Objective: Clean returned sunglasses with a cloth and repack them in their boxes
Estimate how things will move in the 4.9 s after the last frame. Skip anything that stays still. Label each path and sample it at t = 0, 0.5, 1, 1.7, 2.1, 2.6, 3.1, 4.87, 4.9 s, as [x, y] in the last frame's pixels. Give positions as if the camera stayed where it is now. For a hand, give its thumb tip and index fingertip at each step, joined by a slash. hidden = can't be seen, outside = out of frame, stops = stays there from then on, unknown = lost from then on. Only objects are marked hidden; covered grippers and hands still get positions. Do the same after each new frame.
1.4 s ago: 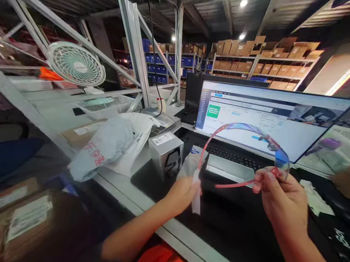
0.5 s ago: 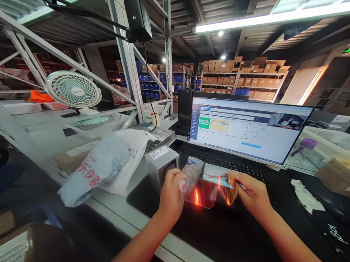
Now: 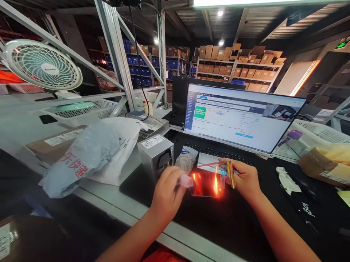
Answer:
red mirrored sunglasses: [211, 182] [206, 181] [203, 172] [207, 158] [199, 164] [231, 170] [284, 189] [266, 185] [264, 184]
translucent plastic temple sleeve: [186, 180] [182, 178] [180, 170] [187, 146] [195, 141] [229, 143] [297, 168] [316, 247] [318, 251]
left hand: [184, 178]/[188, 176] [179, 177]/[185, 175] [183, 173]/[185, 164] [199, 197]/[197, 185] [217, 185]/[199, 162] [226, 183]/[227, 173] [281, 205]/[281, 191] [259, 177]/[253, 186] [259, 176]/[253, 188]
right hand: [228, 166]/[220, 164] [227, 166]/[219, 164] [231, 167]/[225, 174] [230, 167]/[224, 166] [214, 188]/[207, 180] [240, 187]/[235, 186] [342, 236]/[333, 230] outside outside

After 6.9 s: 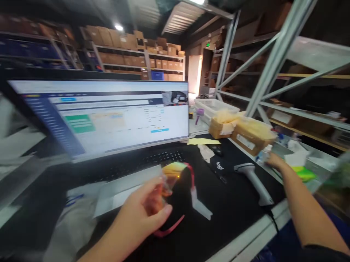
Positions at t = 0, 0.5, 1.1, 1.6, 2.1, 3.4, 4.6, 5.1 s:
red mirrored sunglasses: [171, 182] [178, 190] [179, 194] [187, 200] [186, 201] [182, 207] [181, 211] [183, 210]
white cleaning tissue: hidden hidden [197, 213] [191, 211] [188, 212] [186, 213] [218, 205] [208, 213]
translucent plastic temple sleeve: [199, 205] [196, 226] stops
left hand: [168, 203]/[165, 185] [173, 224]/[172, 206] [180, 229]/[175, 212] [172, 234]/[178, 221] [172, 232]/[176, 223] [170, 236]/[176, 231] [168, 242]/[172, 240] [169, 243]/[177, 233]

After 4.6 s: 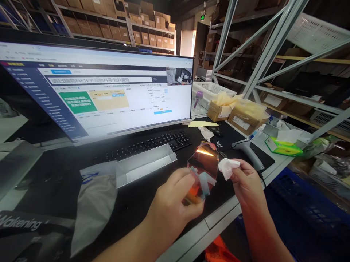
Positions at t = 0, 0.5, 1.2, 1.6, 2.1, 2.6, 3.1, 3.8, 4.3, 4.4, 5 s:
red mirrored sunglasses: [202, 171] [204, 170] [210, 175] [208, 177] [208, 179] [204, 180] [201, 177] [193, 162] [199, 152] [206, 151] [184, 192]
white cleaning tissue: [227, 168] [221, 174] [213, 177] [212, 180] [220, 183] [218, 193] [222, 196] [210, 172] [216, 157] [218, 154] [202, 187]
left hand: [194, 193]/[200, 189] [194, 194]/[204, 184] [193, 198]/[207, 192] [191, 199]/[203, 192] [191, 198]/[202, 193] [192, 197]/[201, 192] [190, 192]/[197, 184] [183, 181]/[186, 172] [189, 180]/[184, 164] [174, 176]/[175, 160] [170, 192]/[175, 191]
right hand: [230, 165]/[231, 161] [221, 174]/[222, 168] [213, 171]/[210, 173] [212, 174]/[211, 174] [219, 184]/[218, 174] [215, 198]/[220, 185] [219, 199]/[224, 193] [214, 177]/[215, 175] [214, 164]/[221, 164] [217, 160]/[224, 161] [201, 184]/[203, 185]

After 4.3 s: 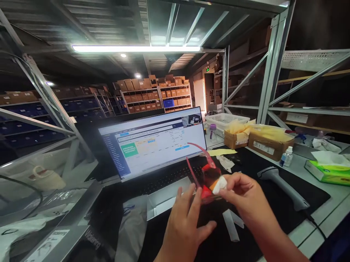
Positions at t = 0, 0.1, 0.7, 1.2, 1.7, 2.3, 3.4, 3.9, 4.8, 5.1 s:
red mirrored sunglasses: [208, 182] [212, 181] [197, 220] [189, 185] [185, 176] [188, 174] [182, 182] [186, 185] [192, 183] [191, 175]
white cleaning tissue: [220, 186] [223, 183] [211, 214] [199, 181] [179, 193] [182, 189] [207, 178] [200, 180] [194, 165] [183, 186]
left hand: [204, 211]/[198, 194] [190, 205]/[189, 189] [186, 218]/[191, 220] [178, 199]/[183, 201] [177, 196]/[181, 197] [184, 201]/[189, 199] [170, 197]/[174, 203] [175, 199]/[179, 205] [181, 201]/[184, 206] [177, 199]/[181, 200]
right hand: [217, 191]/[226, 193] [222, 189]/[230, 190] [211, 212]/[212, 213] [208, 182]/[200, 178] [187, 202]/[176, 201] [191, 196]/[179, 192] [215, 178]/[208, 174] [210, 180]/[202, 180] [200, 168]/[191, 167] [192, 200]/[179, 197]

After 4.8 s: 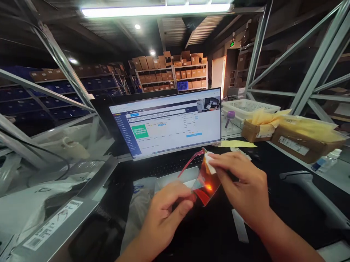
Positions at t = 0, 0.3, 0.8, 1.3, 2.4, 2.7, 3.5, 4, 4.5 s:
red mirrored sunglasses: [205, 180] [204, 171] [199, 168] [193, 165] [204, 166] [204, 168] [190, 160] [198, 174] [207, 185]
white cleaning tissue: [211, 162] [195, 188] [196, 186] [202, 178] [195, 188] [205, 176] [183, 188] [185, 191] [192, 181]
left hand: [191, 200]/[194, 206] [186, 198]/[191, 198] [181, 195]/[185, 193] [177, 191]/[181, 193] [183, 197]/[188, 199] [182, 192]/[186, 195] [163, 180]/[171, 177] [162, 180]/[170, 181] [169, 184]/[175, 182]
right hand: [218, 166]/[207, 164] [207, 210]/[189, 200] [203, 211]/[187, 201] [211, 189]/[196, 186] [194, 195]/[206, 186] [209, 175]/[204, 168] [188, 195]/[193, 185] [186, 201]/[188, 185] [211, 188]/[195, 173]

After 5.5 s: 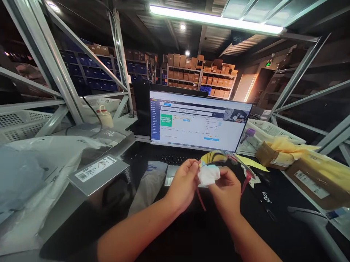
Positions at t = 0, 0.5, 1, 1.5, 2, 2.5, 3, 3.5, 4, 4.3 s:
red mirrored sunglasses: [221, 164] [221, 161] [212, 151] [224, 162] [231, 164] [221, 180] [231, 197] [234, 200] [232, 197] [231, 197]
white cleaning tissue: [208, 175] [213, 166] [232, 163] [250, 168] [254, 173] [224, 193] [222, 194] [227, 194] [230, 199] [233, 202]
left hand: [201, 161]/[198, 165] [203, 159]/[198, 164] [184, 155]/[181, 155] [193, 168]/[194, 167] [198, 180]/[199, 154] [205, 181]/[210, 162] [211, 193]/[219, 177] [212, 196]/[223, 183] [212, 195]/[221, 181] [213, 193]/[219, 180]
right hand: [204, 178]/[212, 174] [209, 172]/[212, 166] [235, 168]/[232, 161] [269, 172]/[250, 171] [257, 173]/[246, 176] [224, 195]/[217, 197] [224, 197]/[215, 192] [234, 196]/[228, 189] [240, 199]/[232, 194] [239, 203]/[235, 197]

